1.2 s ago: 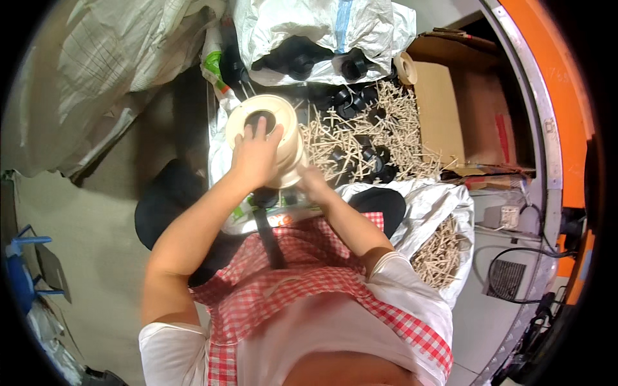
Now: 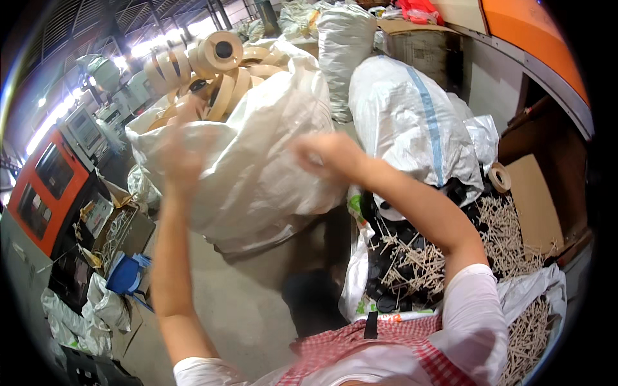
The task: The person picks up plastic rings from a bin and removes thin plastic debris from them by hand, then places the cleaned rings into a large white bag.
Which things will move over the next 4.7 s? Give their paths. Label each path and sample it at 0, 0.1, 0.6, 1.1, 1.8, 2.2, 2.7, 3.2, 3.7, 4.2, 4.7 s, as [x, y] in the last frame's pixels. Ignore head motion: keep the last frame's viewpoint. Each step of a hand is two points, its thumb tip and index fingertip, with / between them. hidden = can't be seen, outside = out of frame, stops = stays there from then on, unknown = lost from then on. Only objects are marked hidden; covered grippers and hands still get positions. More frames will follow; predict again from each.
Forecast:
single beige plastic ring: [499, 179] [499, 179] [499, 179] [499, 179] [477, 204] [408, 231] [397, 297] [397, 323] [414, 286] [417, 276] [410, 302]
black plastic hub cap: hidden hidden hidden hidden [466, 239] [455, 248] [413, 293] [412, 313] stops
left hand: [214, 133]/[199, 107] [296, 182]/[294, 157] [406, 268]/[411, 253] [409, 270]/[416, 253] [437, 246]/[428, 231] [420, 235]/[416, 234] [412, 288]/[417, 274] [418, 291]/[420, 292] [415, 303]/[411, 276] [403, 306]/[414, 276] [386, 301]/[402, 286]
right hand: [303, 160]/[305, 150] [354, 211]/[353, 203] [476, 231]/[480, 225] [489, 193]/[490, 178] [458, 249]/[466, 228] [449, 248]/[453, 233] [414, 301]/[411, 278] [411, 320]/[401, 306] [419, 283]/[409, 287] [420, 271]/[406, 273] [400, 301]/[386, 307]

